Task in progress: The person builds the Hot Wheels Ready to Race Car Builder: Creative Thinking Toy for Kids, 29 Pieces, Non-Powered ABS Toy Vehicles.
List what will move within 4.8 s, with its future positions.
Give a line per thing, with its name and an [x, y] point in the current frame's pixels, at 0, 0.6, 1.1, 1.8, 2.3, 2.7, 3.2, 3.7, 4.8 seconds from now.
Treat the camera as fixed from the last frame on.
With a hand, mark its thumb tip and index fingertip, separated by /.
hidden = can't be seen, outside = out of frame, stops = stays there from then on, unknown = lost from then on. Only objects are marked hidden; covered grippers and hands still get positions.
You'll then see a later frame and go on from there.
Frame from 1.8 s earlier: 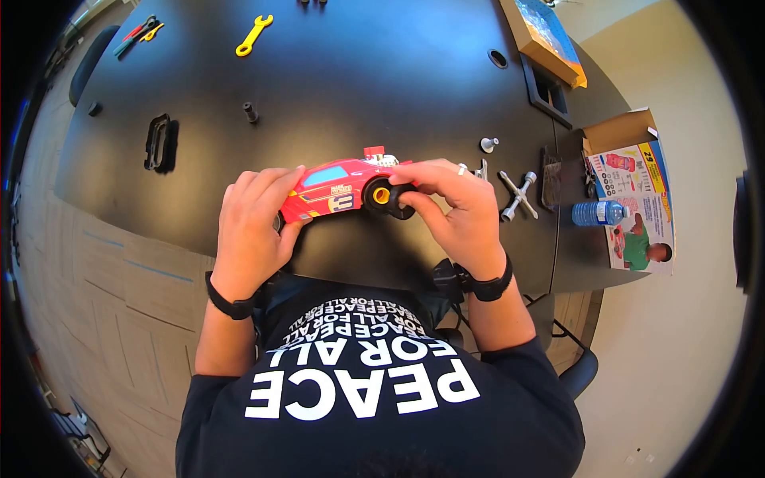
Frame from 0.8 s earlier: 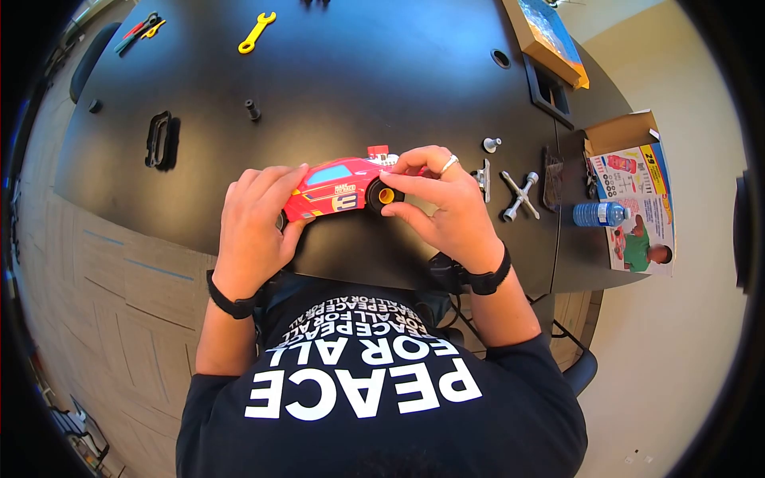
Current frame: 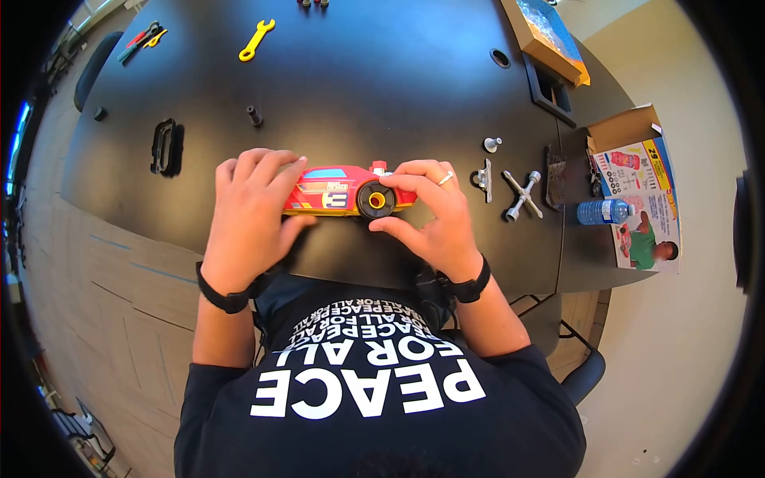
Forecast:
red and yellow toy car: [335, 194] [339, 202] [296, 213] [266, 215] [341, 194] stops
black toy wheel: [377, 200] [368, 178] [333, 216] [302, 212] [387, 194] [389, 199] [387, 196] [388, 203] [391, 198]
black plastic bolt: [253, 116] [253, 116] [253, 116] [342, 104] [389, 191] [391, 198] [391, 194] hidden hidden
gray cross-shaped socket wrench: [524, 195] [524, 195] [524, 195] [524, 195] [524, 195] [518, 192] [525, 183] [419, 183] [391, 185]
left hand: [305, 215]/[305, 157] [339, 205]/[337, 171] [298, 234]/[301, 193] [274, 231]/[266, 192] [354, 200]/[358, 167] stops
right hand: [376, 221]/[383, 174] [492, 150]/[506, 135] [344, 143]/[325, 110] [352, 126]/[347, 109] [406, 198]/[393, 170] [516, 172]/[519, 158] [530, 188]/[529, 184] [476, 179]/[448, 160] [417, 174]/[451, 152]

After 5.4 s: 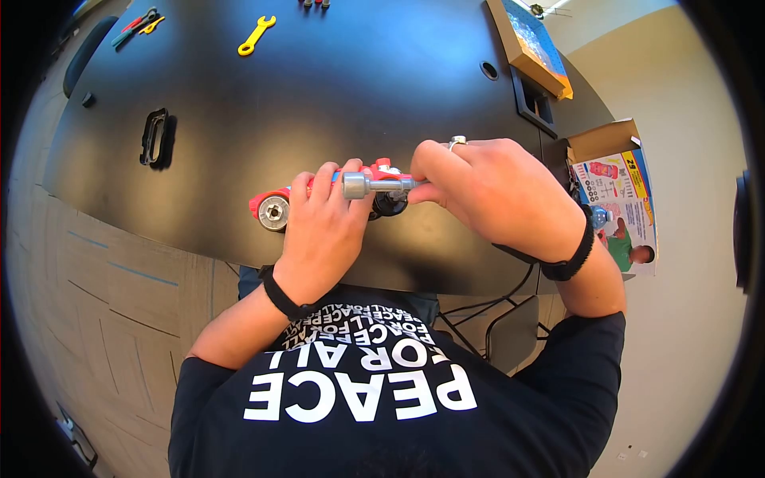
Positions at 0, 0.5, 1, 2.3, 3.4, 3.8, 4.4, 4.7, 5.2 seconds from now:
red and yellow toy car: [339, 195] [344, 193] [351, 189] [307, 182] [313, 160] stops
black toy wheel: [390, 202] [388, 198] [387, 188] [270, 148] [265, 143] [272, 139] stops
gray cross-shaped socket wrench: [404, 185] [518, 199] [497, 222] stops
gray toy bumper with mounting ring: [473, 181] [473, 181] [473, 181] [467, 171] [352, 219] [352, 222] stops
gray wide-head screw: [479, 152] [479, 152] [479, 152] [479, 152] [479, 152] [479, 152] [468, 152] [464, 171] [361, 217]
left hand: [351, 200]/[364, 171] [352, 202]/[361, 170] [353, 198]/[367, 161] [299, 199]/[298, 177] [353, 224]/[301, 153] [350, 229]/[299, 153] [347, 229]/[298, 155] [347, 231]/[298, 152] [349, 228]/[295, 150]
right hand: [427, 190]/[442, 172] [527, 209]/[524, 192] [509, 222]/[514, 209] [469, 177]/[475, 170] [352, 217]/[387, 196] [361, 219]/[377, 183] [467, 149]/[471, 144] [462, 170]/[462, 158] [359, 225]/[367, 215]

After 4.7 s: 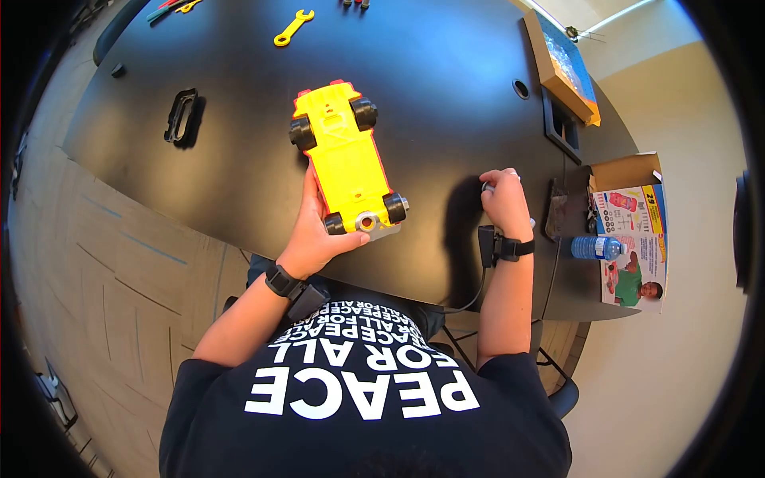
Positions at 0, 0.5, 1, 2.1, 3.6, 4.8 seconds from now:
red and yellow toy car: [344, 160] [345, 160] [346, 161] [346, 158] [345, 159] [386, 124]
black toy wheel: [301, 133] [305, 133] [303, 133] [306, 133] [308, 131] [406, 136]
gray cross-shaped socket wrench: [517, 241] [517, 241] hidden [392, 229] [391, 226] [503, 207]
gray wide-head screw: [486, 188] [382, 222] [369, 224] [373, 222] [371, 221] hidden
left hand: [366, 234]/[326, 150] [368, 232]/[323, 147] [366, 232]/[323, 150] [372, 227]/[314, 144] [372, 234]/[312, 147] [334, 172]/[359, 102]
right hand: [485, 187]/[487, 175] [379, 229]/[388, 220] [495, 209]/[504, 197] [425, 252]/[410, 228] [396, 242]/[423, 237] [522, 208]/[514, 212]

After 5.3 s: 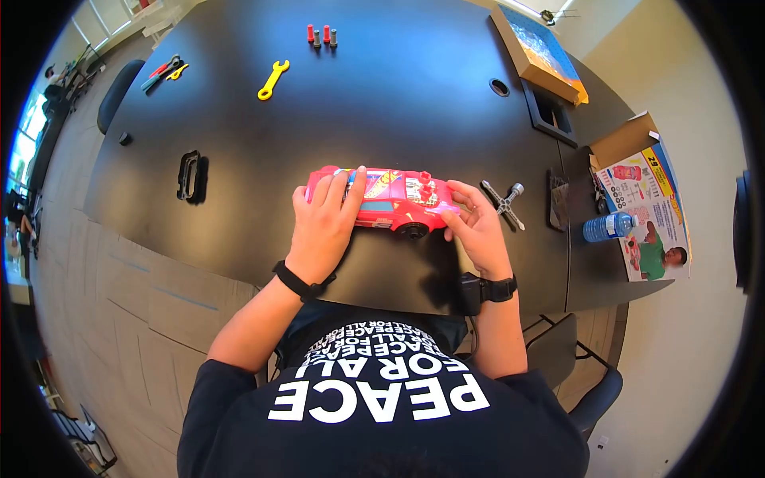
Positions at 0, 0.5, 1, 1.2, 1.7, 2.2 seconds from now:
red and yellow toy car: [382, 200] [401, 170] stops
black toy wheel: [411, 229] [424, 203] stops
left hand: [338, 202]/[360, 164] [350, 189]/[365, 144] [329, 177]/[333, 153] [327, 175]/[333, 161] [294, 149]/[288, 169] [309, 159]/[295, 182]
right hand: [450, 201]/[450, 178] [447, 187]/[456, 160] [453, 194]/[462, 168] [454, 192]/[464, 170] [478, 181]/[481, 202] [464, 200]/[477, 225]

